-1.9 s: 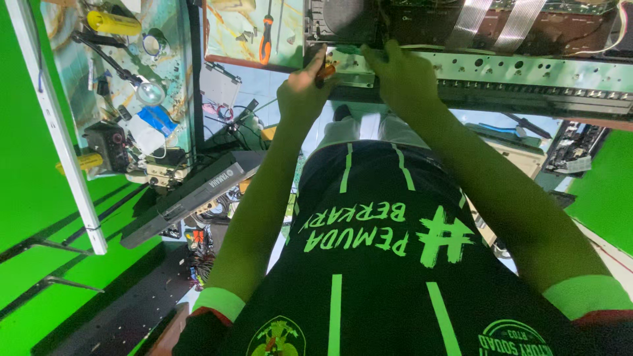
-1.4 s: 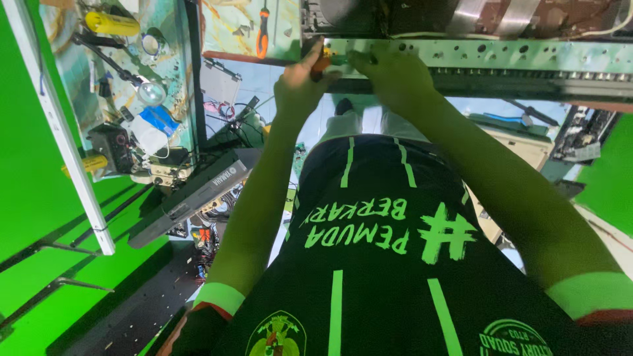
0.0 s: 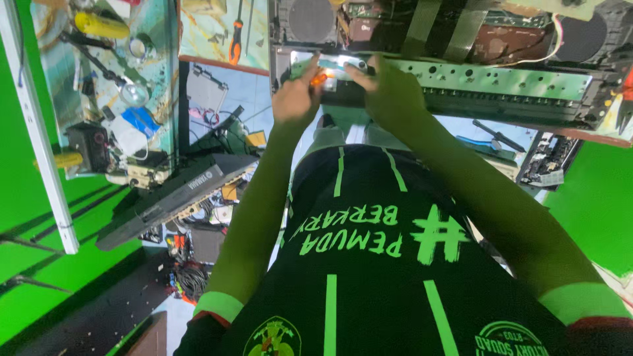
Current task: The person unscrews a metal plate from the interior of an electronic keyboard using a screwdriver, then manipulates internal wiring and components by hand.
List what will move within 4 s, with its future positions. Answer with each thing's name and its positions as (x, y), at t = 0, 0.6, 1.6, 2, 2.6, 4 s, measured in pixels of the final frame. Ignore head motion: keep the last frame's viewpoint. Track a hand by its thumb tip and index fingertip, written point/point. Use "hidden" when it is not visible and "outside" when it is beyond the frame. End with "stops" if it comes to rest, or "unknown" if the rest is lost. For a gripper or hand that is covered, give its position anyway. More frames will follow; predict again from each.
orange-handled screwdriver: (318, 79) (283, 77) (288, 74) (287, 71) (316, 78) (314, 73)
green-handled screwdriver: (334, 65) (336, 78) (314, 73) (333, 81) (342, 74) (353, 73)
left hand: (323, 81)/(317, 49) (293, 77)/(287, 70) (294, 79)/(294, 74) (291, 74)/(290, 61) (325, 88)/(322, 54) (327, 78)/(312, 49)
right hand: (372, 85)/(349, 65) (363, 101)/(344, 85) (346, 94)/(324, 78) (352, 97)/(330, 72) (376, 94)/(352, 75) (371, 75)/(348, 57)

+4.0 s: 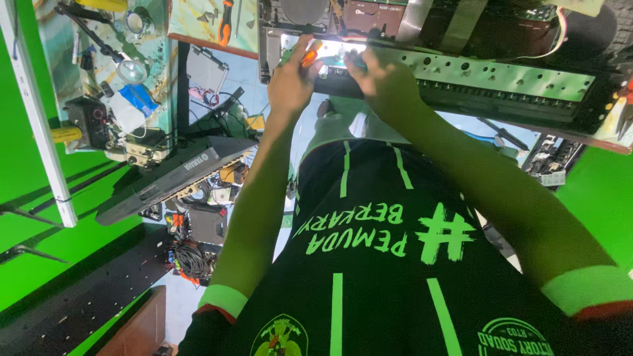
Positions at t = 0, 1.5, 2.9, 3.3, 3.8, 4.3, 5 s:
orange-handled screwdriver: (309, 57) (333, 59) (341, 60) (362, 85) (376, 89) (369, 92) (359, 82)
green-handled screwdriver: (348, 59) (366, 62) (411, 66) (395, 78) (419, 60) (402, 70) (395, 59)
left hand: (322, 63)/(307, 31) (345, 72)/(333, 43) (346, 71)/(336, 49) (358, 87)/(366, 52) (379, 95)/(377, 57) (375, 91)/(380, 51) (358, 85)/(357, 50)
right hand: (367, 62)/(343, 42) (403, 86)/(383, 61) (424, 87)/(407, 66) (424, 93)/(406, 74) (439, 88)/(428, 66) (436, 89)/(421, 68) (411, 95)/(404, 70)

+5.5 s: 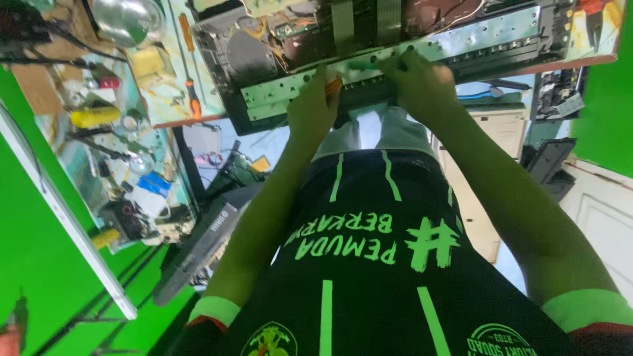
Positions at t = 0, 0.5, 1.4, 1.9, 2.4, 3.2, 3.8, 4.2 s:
orange-handled screwdriver: (333, 85) (339, 75) (334, 66) (331, 67) (360, 67) (359, 67) (364, 64) (363, 63)
green-handled screwdriver: (366, 65) (377, 57) (388, 48) (395, 52) (394, 43) (413, 49) (425, 42) (433, 39)
left hand: (338, 87)/(323, 60) (351, 73)/(329, 58) (351, 74)/(327, 59) (349, 77)/(322, 56) (371, 70)/(356, 46) (358, 77)/(354, 55) (375, 68)/(358, 53) (376, 68)/(358, 51)
right hand: (396, 81)/(375, 70) (412, 76)/(392, 58) (414, 63)/(392, 51) (418, 60)/(394, 47) (420, 62)/(403, 36) (429, 65)/(407, 44) (450, 68)/(423, 50) (453, 59)/(433, 44)

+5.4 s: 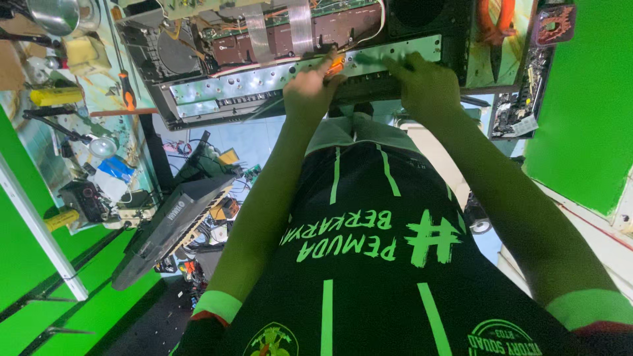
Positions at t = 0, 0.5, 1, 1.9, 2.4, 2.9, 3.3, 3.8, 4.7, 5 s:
orange-handled screwdriver: (335, 65) (337, 74) (337, 74) (358, 91) (375, 89) (406, 82) (412, 73) (406, 85) (361, 81) (360, 86)
green-handled screwdriver: (369, 59) (367, 71) (390, 52) (388, 74) (415, 66) (425, 69) (418, 57) (428, 66) hidden hidden
left hand: (347, 78)/(334, 46) (348, 81)/(339, 49) (348, 80)/(336, 48) (363, 88)/(358, 58) (376, 90)/(378, 57) (411, 79)/(414, 47) (419, 70)/(414, 49) (410, 85)/(412, 63) (366, 82)/(356, 49) (366, 84)/(356, 50)
right hand: (399, 81)/(380, 60) (406, 81)/(386, 65) (410, 77)/(401, 60) (424, 83)/(403, 66) (440, 80)/(423, 58) (450, 82)/(436, 61) (430, 102)/(433, 74) (427, 104)/(437, 60) (411, 67)/(411, 51) (403, 80)/(402, 52)

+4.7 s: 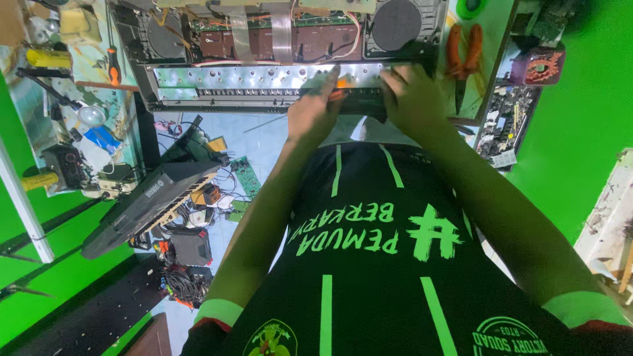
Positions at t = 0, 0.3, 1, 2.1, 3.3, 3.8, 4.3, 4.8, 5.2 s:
left hand: (341, 97)/(335, 65) (343, 98)/(336, 66) (332, 96)/(333, 65) (350, 92)/(337, 64) (292, 87)/(290, 80) (317, 106)/(328, 91) (313, 105)/(317, 92) (317, 98)/(312, 90) (315, 93)/(310, 87)
right hand: (383, 90)/(385, 75) (375, 101)/(377, 75) (369, 90)/(363, 67) (373, 94)/(370, 75) (371, 99)/(362, 91) (384, 104)/(377, 89) (376, 109)/(374, 99) (378, 106)/(376, 96) (372, 109)/(373, 97)

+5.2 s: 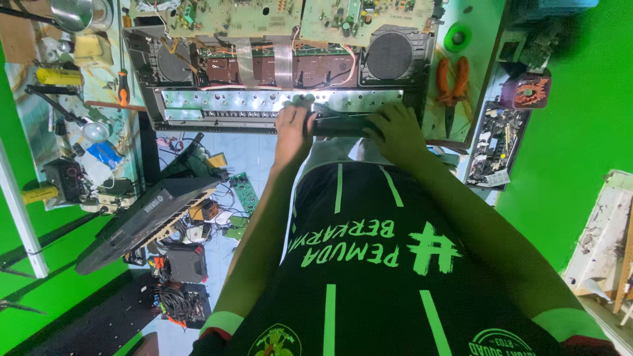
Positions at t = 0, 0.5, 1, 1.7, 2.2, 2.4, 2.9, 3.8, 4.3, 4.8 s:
left hand: (314, 116)/(309, 110) (320, 120)/(315, 108) (318, 121)/(314, 112) (314, 119)/(312, 111) (310, 131)/(299, 115) (308, 131)/(299, 114) (304, 127)/(299, 117) (301, 119)/(300, 116) (309, 124)/(302, 107) (273, 114)/(268, 103)
right hand: (368, 132)/(370, 120) (374, 121)/(369, 107) (378, 122)/(372, 108) (375, 121)/(373, 109) (372, 127)/(371, 116) (370, 128)/(370, 118) (372, 127)/(372, 113) (372, 128)/(374, 115) (377, 120)/(377, 103) (368, 119)/(372, 114)

